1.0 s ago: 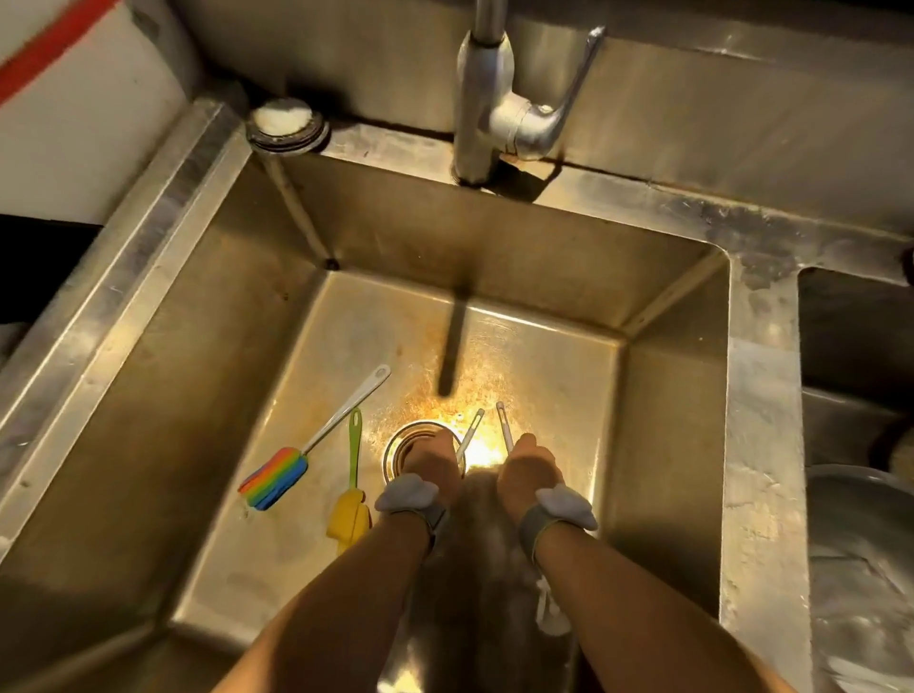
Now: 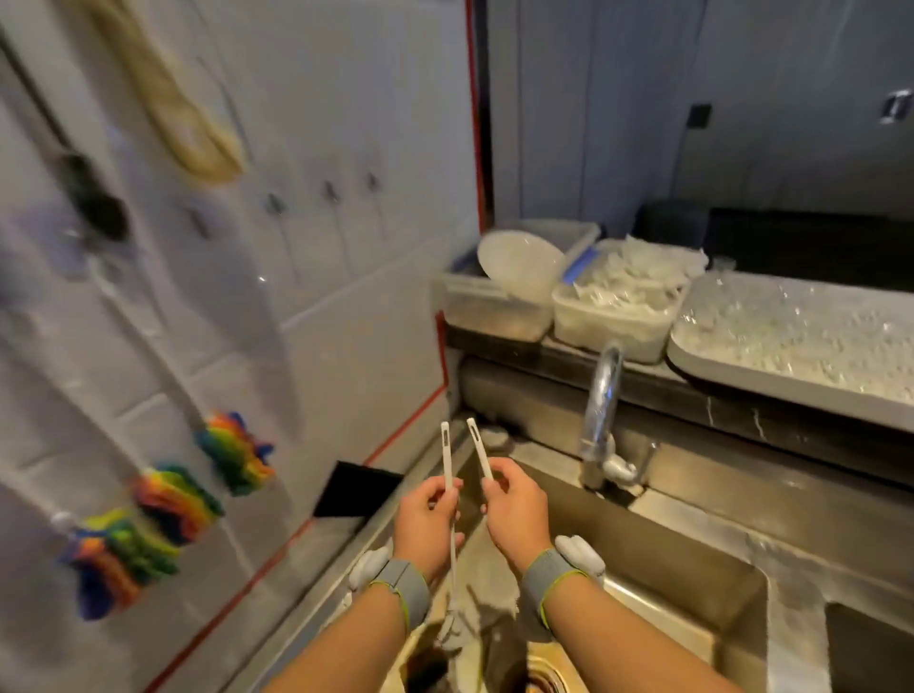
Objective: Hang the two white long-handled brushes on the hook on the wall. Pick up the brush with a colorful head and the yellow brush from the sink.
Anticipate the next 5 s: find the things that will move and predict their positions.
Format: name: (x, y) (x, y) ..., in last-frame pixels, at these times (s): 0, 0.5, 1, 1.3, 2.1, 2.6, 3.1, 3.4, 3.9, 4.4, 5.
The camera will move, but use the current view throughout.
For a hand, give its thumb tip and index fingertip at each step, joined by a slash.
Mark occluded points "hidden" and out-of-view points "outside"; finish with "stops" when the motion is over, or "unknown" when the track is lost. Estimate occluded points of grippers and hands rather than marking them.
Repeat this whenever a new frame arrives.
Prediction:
white long-handled brush: (451, 532) (383, 385) (372, 313) (377, 316) (366, 294) (351, 255) stops
white long-handled brush: (501, 517) (448, 350) (440, 308) (430, 308) (406, 287) (381, 246) stops
rainbow-head brush with white handle: (449, 649) (449, 649) (449, 649) (449, 649) (449, 649) (449, 649) (449, 649) (449, 649) (460, 642) (461, 620) (406, 479)
yellow sponge brush with green handle: outside outside outside outside outside outside outside outside outside (501, 665) (458, 487)
left hand: (453, 491)/(467, 484) (377, 330)/(388, 307) (358, 255)/(370, 236) (360, 265)/(370, 244) (360, 287)/(354, 270) (367, 340)/(368, 328) (419, 524)/(421, 500) (442, 607)/(447, 582) (461, 628)/(459, 621) (463, 608)/(466, 597) (412, 453)/(417, 459)
right hand: (484, 483)/(472, 474) (428, 290)/(416, 300) (422, 252)/(406, 259) (417, 256)/(401, 260) (395, 235)/(379, 241) (403, 318)/(405, 313) (456, 545)/(465, 523) (491, 639)/(496, 634) (475, 655)/(489, 665) (500, 628)/(505, 624) (457, 454)/(451, 456)

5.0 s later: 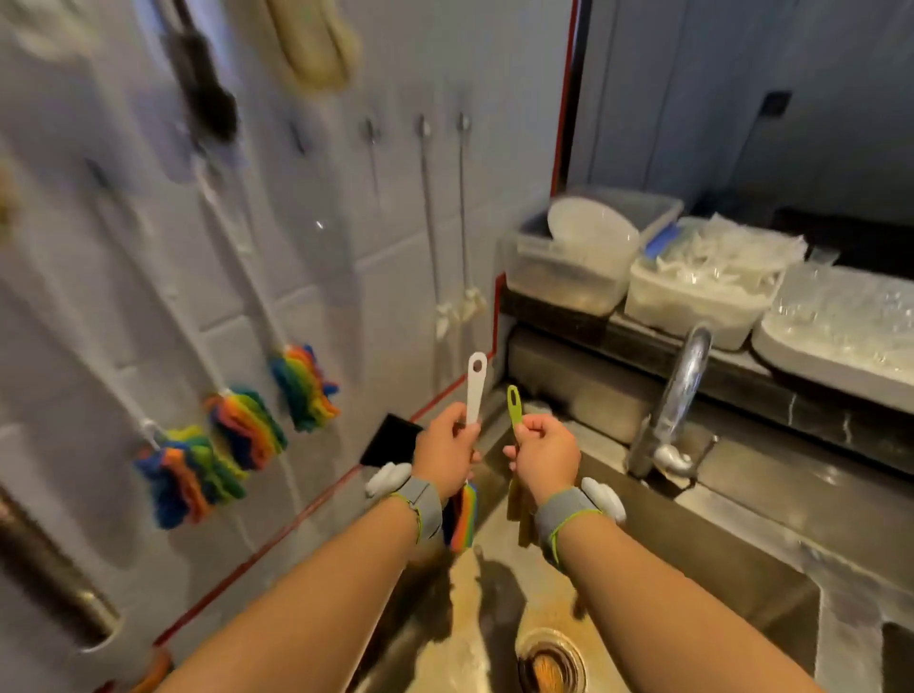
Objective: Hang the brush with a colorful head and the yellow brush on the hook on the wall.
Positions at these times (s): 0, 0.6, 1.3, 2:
rainbow-head brush with white handle: (467, 450) (347, 283) (333, 287) (331, 273)
yellow sponge brush with green handle: (520, 464) (437, 307) (429, 269) (402, 262)
left hand: (476, 425)/(479, 432) (363, 256)/(375, 266) (341, 275)/(347, 278) (336, 275)/(343, 273)
right hand: (518, 433)/(514, 434) (427, 267)/(416, 265) (419, 233)/(412, 230) (404, 222)/(403, 227)

